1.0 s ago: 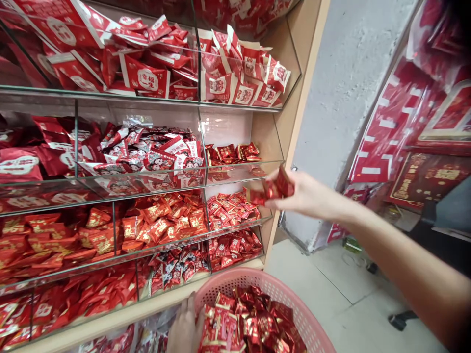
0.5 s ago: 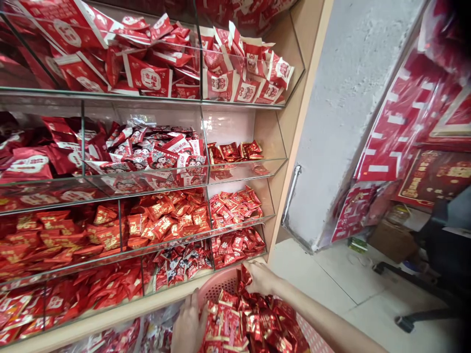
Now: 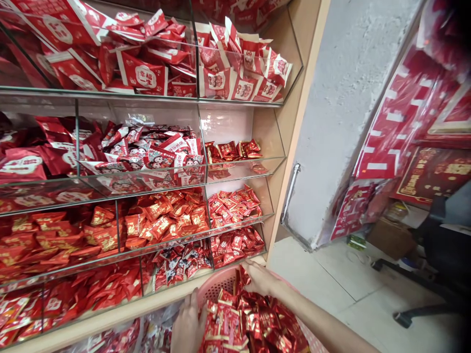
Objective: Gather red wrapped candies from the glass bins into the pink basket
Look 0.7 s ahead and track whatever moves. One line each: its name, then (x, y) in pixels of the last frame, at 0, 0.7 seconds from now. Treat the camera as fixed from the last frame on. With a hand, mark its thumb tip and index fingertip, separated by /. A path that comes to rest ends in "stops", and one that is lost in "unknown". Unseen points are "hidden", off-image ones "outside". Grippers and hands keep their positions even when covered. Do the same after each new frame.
handful of red and gold candies: (244, 281) (250, 308)
right hand: (246, 290)/(240, 271) (260, 322)/(247, 300)

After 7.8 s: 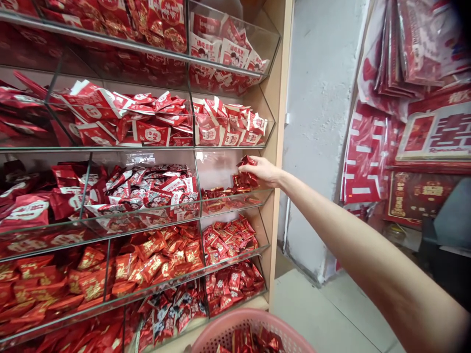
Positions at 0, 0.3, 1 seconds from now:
handful of red and gold candies: (247, 171) (283, 206) outside
right hand: (240, 170)/(240, 166) (275, 195)/(265, 194) outside/(248, 351)

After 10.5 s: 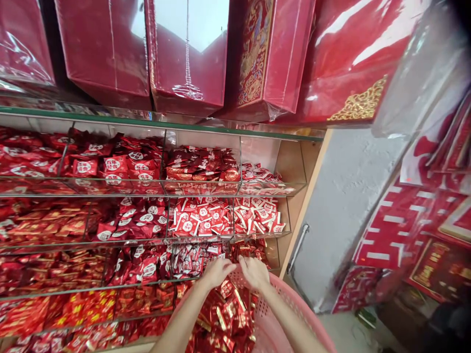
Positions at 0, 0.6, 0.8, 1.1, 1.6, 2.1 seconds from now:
pink plastic basket: (249, 322) (258, 320) (259, 319) (255, 309) (258, 308) (262, 315)
red candy with white edges: hidden hidden hidden hidden (273, 206) (264, 211)
right hand: (241, 255)/(243, 267) (304, 303)/(296, 289) (304, 301)/(295, 288) (298, 295)/(291, 285) (272, 214)/(272, 204) (263, 214)/(265, 205)

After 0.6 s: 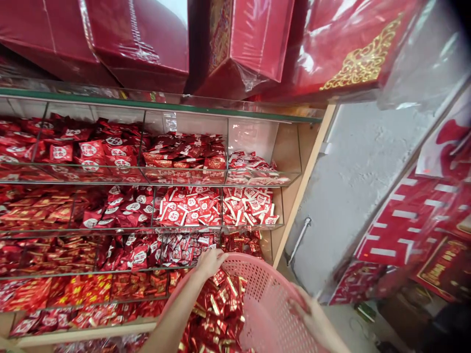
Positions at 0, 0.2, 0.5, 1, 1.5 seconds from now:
pink plastic basket: (241, 312) (243, 310) (241, 300) (243, 300) (246, 307)
red candy with white edges: hidden hidden hidden (263, 198) (254, 203)
right hand: (290, 297)/(285, 282) (291, 296)/(284, 282) (286, 289)/(280, 279) (261, 206)/(263, 196) (253, 206)/(256, 197)

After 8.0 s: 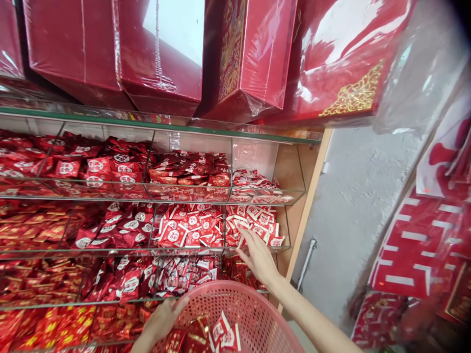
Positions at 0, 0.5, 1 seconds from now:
pink plastic basket: (228, 326) (223, 334) (225, 337)
red candy with white edges: (240, 236) (235, 294) (219, 323)
right hand: (241, 248)/(239, 228) (238, 306)/(233, 282) (230, 324)/(221, 301)

